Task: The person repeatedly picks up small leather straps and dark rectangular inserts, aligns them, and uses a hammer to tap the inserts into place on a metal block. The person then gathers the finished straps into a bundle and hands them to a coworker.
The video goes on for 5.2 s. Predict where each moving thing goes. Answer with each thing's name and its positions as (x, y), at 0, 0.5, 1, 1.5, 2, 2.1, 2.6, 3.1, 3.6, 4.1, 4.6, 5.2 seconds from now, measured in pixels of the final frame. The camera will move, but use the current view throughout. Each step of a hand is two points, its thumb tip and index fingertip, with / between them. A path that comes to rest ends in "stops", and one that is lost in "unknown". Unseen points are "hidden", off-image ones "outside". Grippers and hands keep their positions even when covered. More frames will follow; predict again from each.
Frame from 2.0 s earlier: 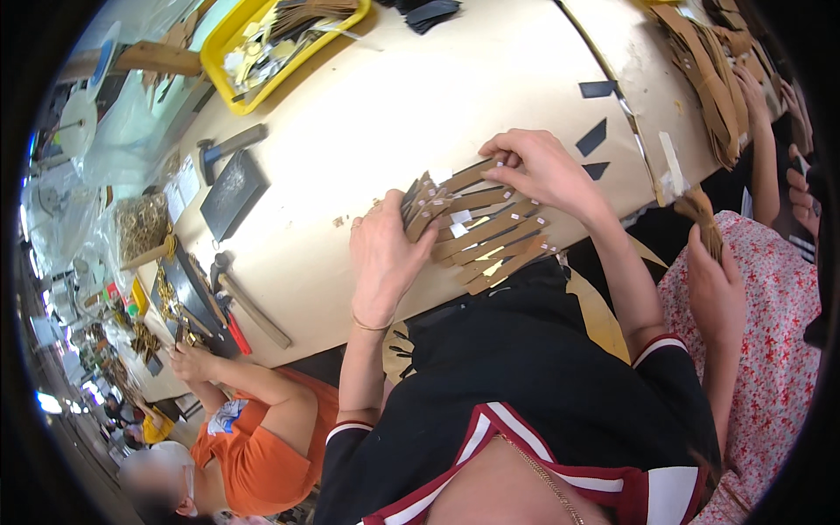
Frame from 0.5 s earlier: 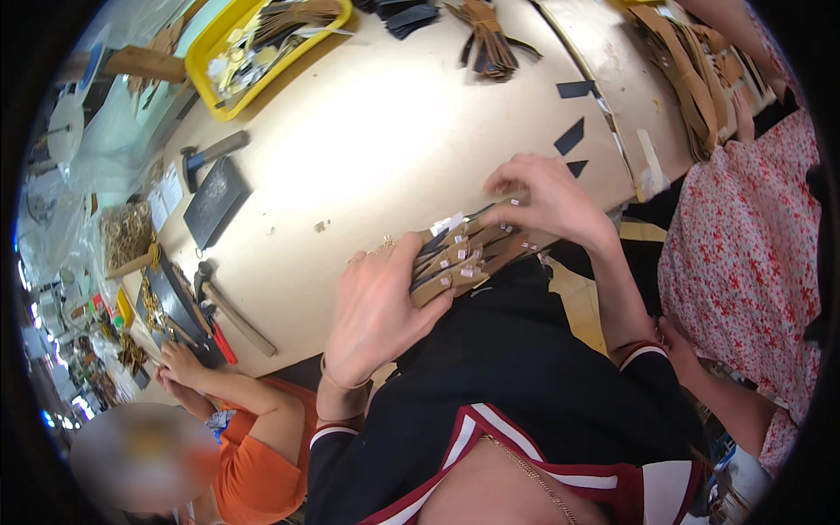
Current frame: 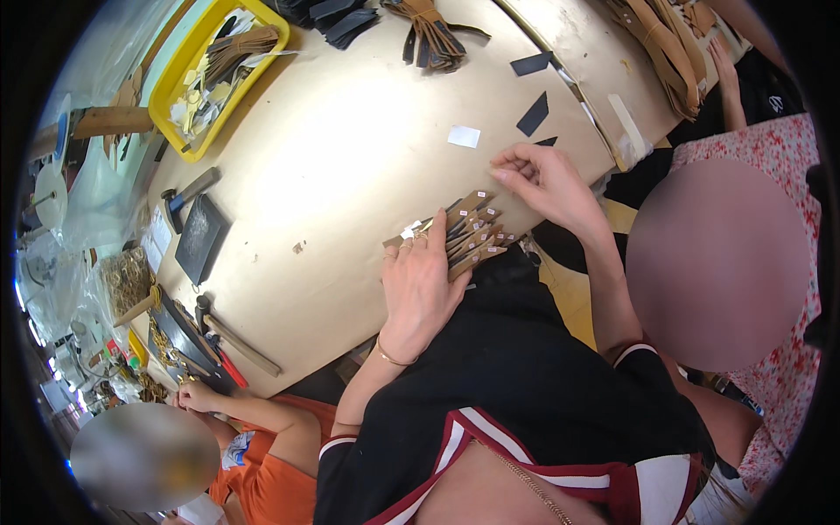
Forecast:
bundle of brown leather straps: (459, 234) (460, 236) (460, 241) (444, 244) (430, 235) (428, 234) (439, 237) (439, 238) (410, 229) (436, 216) (434, 209) (427, 212)
left hand: (461, 270)/(438, 213) (459, 266)/(434, 207) (466, 254)/(443, 201) (459, 247)/(435, 222) (453, 241)/(422, 214) (452, 241)/(422, 214) (458, 243)/(429, 218) (459, 244)/(431, 218) (441, 234)/(414, 214) (455, 234)/(419, 199) (446, 227)/(414, 179) (433, 228)/(406, 181)
right hand: (497, 173)/(501, 168) (469, 198)/(473, 195) (464, 215)/(469, 214) (496, 244)/(500, 209) (492, 250)/(498, 225) (488, 253)/(495, 228) (490, 267)/(492, 230) (478, 256)/(482, 240) (476, 243)/(478, 232) (452, 192)/(433, 184) (439, 189)/(426, 181) (424, 185)/(417, 187)

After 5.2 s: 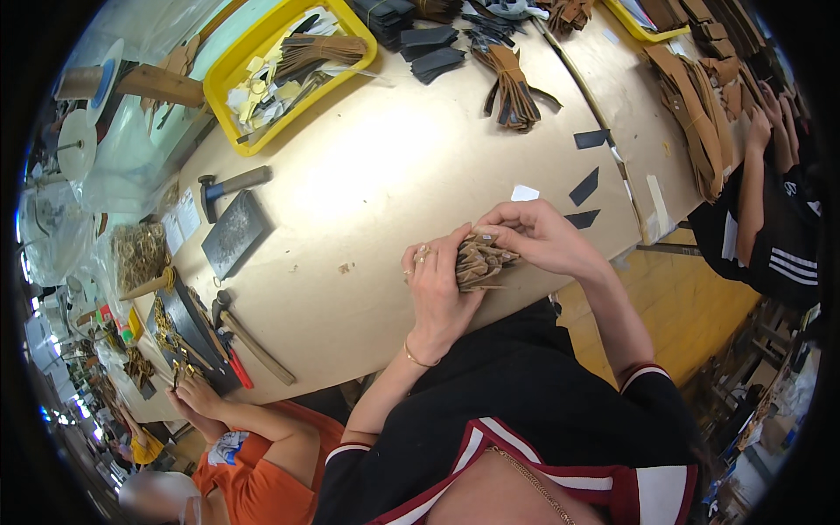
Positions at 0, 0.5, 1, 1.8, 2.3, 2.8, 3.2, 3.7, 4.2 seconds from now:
bundle of brown leather straps: (480, 259) (471, 252) (445, 233) (402, 224) (397, 247) (418, 301) (388, 315) (350, 302) (370, 296)
left hand: (478, 272)/(467, 228) (472, 269)/(456, 227) (466, 254)/(443, 219) (429, 239)/(394, 217) (441, 268)/(335, 259) (398, 323)/(313, 279) (385, 340)/(418, 280) (372, 316)/(356, 259) (395, 311)/(383, 266)
right hand: (486, 235)/(476, 235) (476, 218)/(469, 228) (469, 184)/(448, 202) (406, 268)/(394, 183) (390, 279)/(371, 200) (392, 297)/(352, 235) (368, 330)/(336, 244) (362, 304)/(354, 268) (371, 318)/(363, 273)

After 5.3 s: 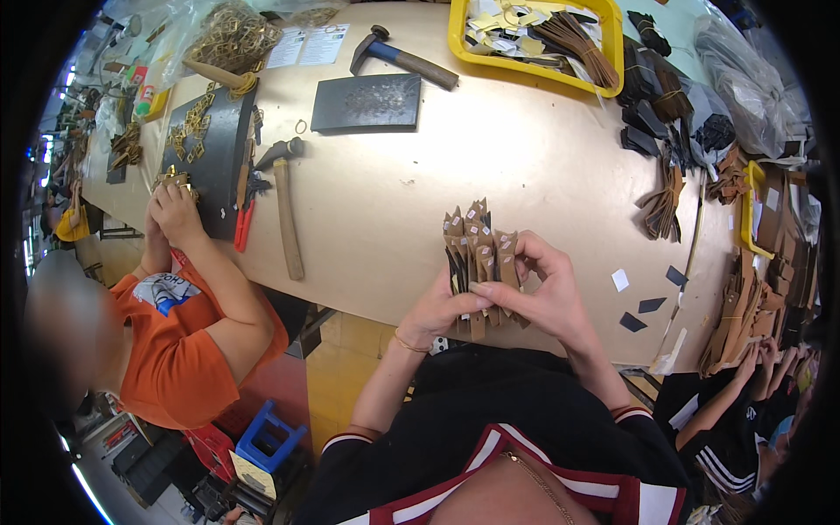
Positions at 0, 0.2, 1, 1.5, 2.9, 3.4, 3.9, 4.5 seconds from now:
bundle of brown leather straps: (479, 266) (477, 269) (482, 268) (475, 259) (464, 255) (472, 257) (469, 253) (451, 246)
single brown leather strap: hidden hidden hidden hidden hidden hidden (490, 250) (529, 231)
left hand: (486, 297)/(496, 245) (478, 290)/(495, 247) (479, 283)/(489, 250) (480, 272)/(501, 227) (467, 267)/(487, 219) (471, 269)/(492, 222) (473, 263)/(491, 229) (475, 243)/(466, 225)
right hand: (481, 289)/(491, 255) (492, 284)/(501, 245) (477, 273)/(494, 244) (520, 253)/(535, 231) (495, 272)/(505, 250) (487, 268)/(495, 242) (495, 262)/(506, 242) (532, 229)/(534, 222)

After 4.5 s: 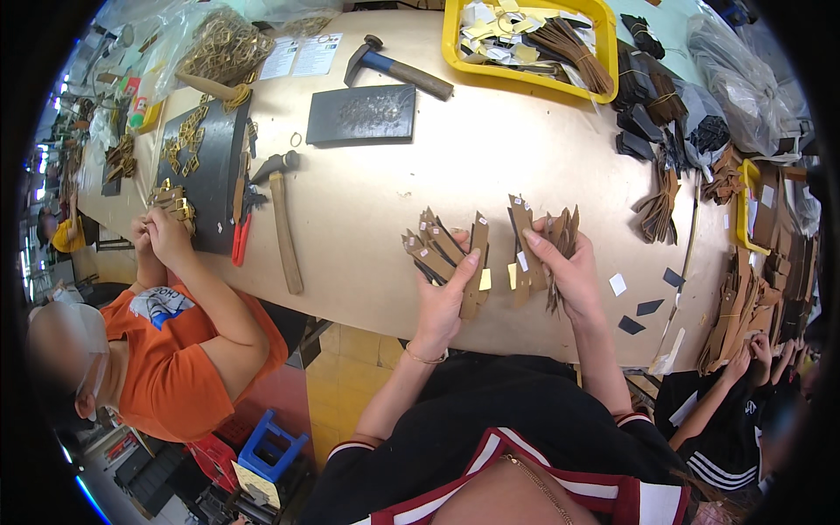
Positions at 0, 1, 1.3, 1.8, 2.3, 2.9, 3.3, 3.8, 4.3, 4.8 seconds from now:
bundle of brown leather straps: (449, 257) (469, 265) (472, 264) (469, 269) (467, 268) (465, 264) (467, 269) (468, 269) (452, 263) (460, 265)
single brown leather strap: (528, 244) (516, 216) stops
single brown leather strap: hidden hidden hidden hidden hidden hidden hidden (497, 281) (523, 266) (499, 277)
left hand: (473, 253)/(463, 235) (438, 264)/(467, 248) (432, 266)/(463, 250) (444, 270)/(473, 255) (438, 266)/(471, 231) (440, 270)/(469, 238) (463, 259)/(489, 241) (487, 270)/(481, 249) (475, 261)/(469, 235) (464, 269)/(476, 255)
right hand: (529, 238)/(531, 230) (457, 259)/(481, 223) (456, 268)/(482, 227) (472, 259)/(485, 227) (500, 242)/(507, 220) (466, 276)/(484, 249) (528, 245)/(519, 247) (496, 258)/(504, 251) (528, 245)/(543, 237) (487, 250)/(500, 239)

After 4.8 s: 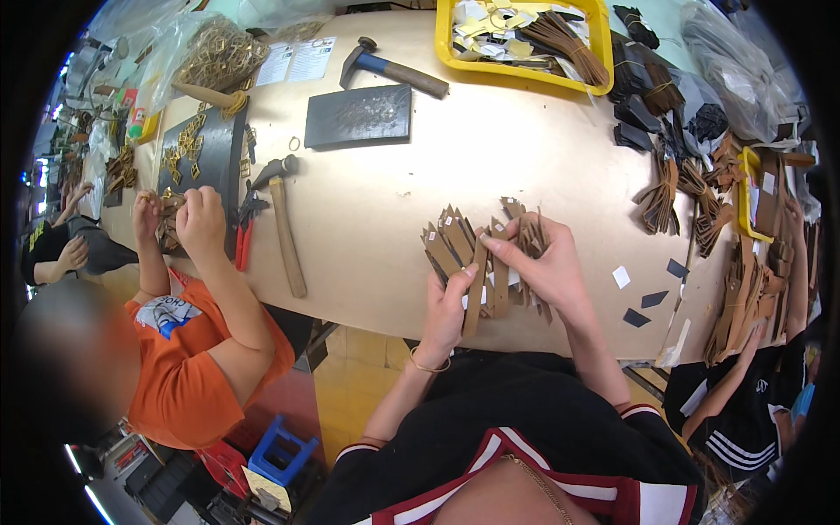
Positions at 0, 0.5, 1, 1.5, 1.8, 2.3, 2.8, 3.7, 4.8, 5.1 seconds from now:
bundle of brown leather straps: (462, 262) (464, 264) (475, 262) (494, 260) (497, 263) (503, 266) (522, 260) (501, 270) (481, 266) (481, 273)
left hand: (467, 267)/(478, 253) (451, 263)/(476, 246) (438, 262)/(470, 246) (482, 268)/(492, 257) (478, 278)/(487, 261) (488, 276)/(500, 268) (498, 278)/(492, 230) (472, 261)/(497, 239) (449, 280)/(471, 258) (504, 298)/(496, 258)
right hand: (489, 246)/(502, 235) (476, 255)/(485, 243) (494, 237)/(500, 235) (474, 255)/(507, 201) (481, 245)/(508, 196) (489, 248)/(494, 230) (504, 246)/(510, 234) (520, 246)/(531, 235) (455, 275)/(499, 207) (523, 241)/(517, 203)

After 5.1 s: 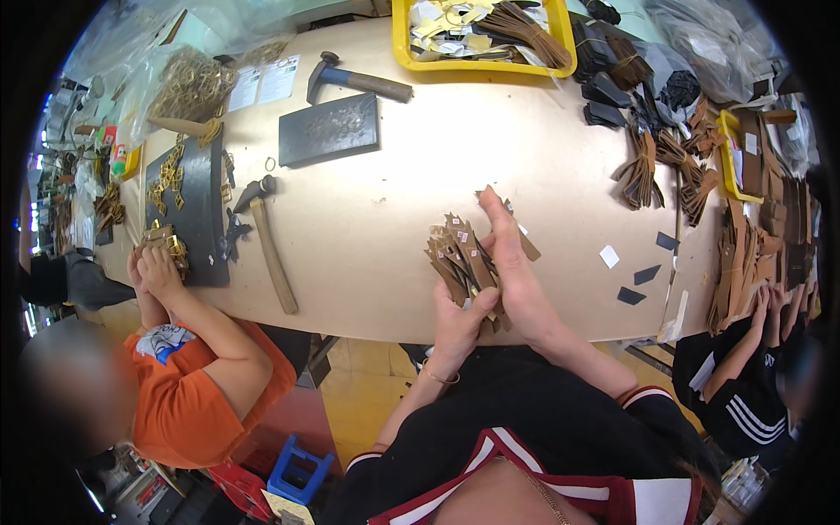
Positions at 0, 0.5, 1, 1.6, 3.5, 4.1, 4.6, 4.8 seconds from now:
bundle of brown leather straps: (463, 269) (431, 274) (427, 268) (473, 315) (445, 253) (482, 231) (479, 240) (491, 252)
single brown leather strap: (521, 234) (521, 234) (486, 250) (522, 334) (521, 192) stops
single brown leather strap: hidden (494, 243) (482, 260) (481, 306) (520, 214) (520, 214) (520, 214) (523, 222)
small yellow paper slip: hidden (517, 259) (517, 259) (517, 259) (517, 259) (571, 279) (524, 246) (532, 247)
left hand: (489, 291)/(479, 252) (442, 272)/(437, 244) (441, 267)/(440, 241) (455, 312)/(460, 276) (452, 244)/(445, 207) (499, 230)/(499, 203) (496, 237)/(497, 218) (506, 250)/(513, 231)
right hand: (498, 232)/(491, 195) (508, 232)/(536, 191) (481, 252)/(490, 238) (486, 309)/(484, 288) (552, 205)/(559, 183) (572, 283)/(578, 271) (525, 245)/(531, 248) (532, 244)/(539, 246)

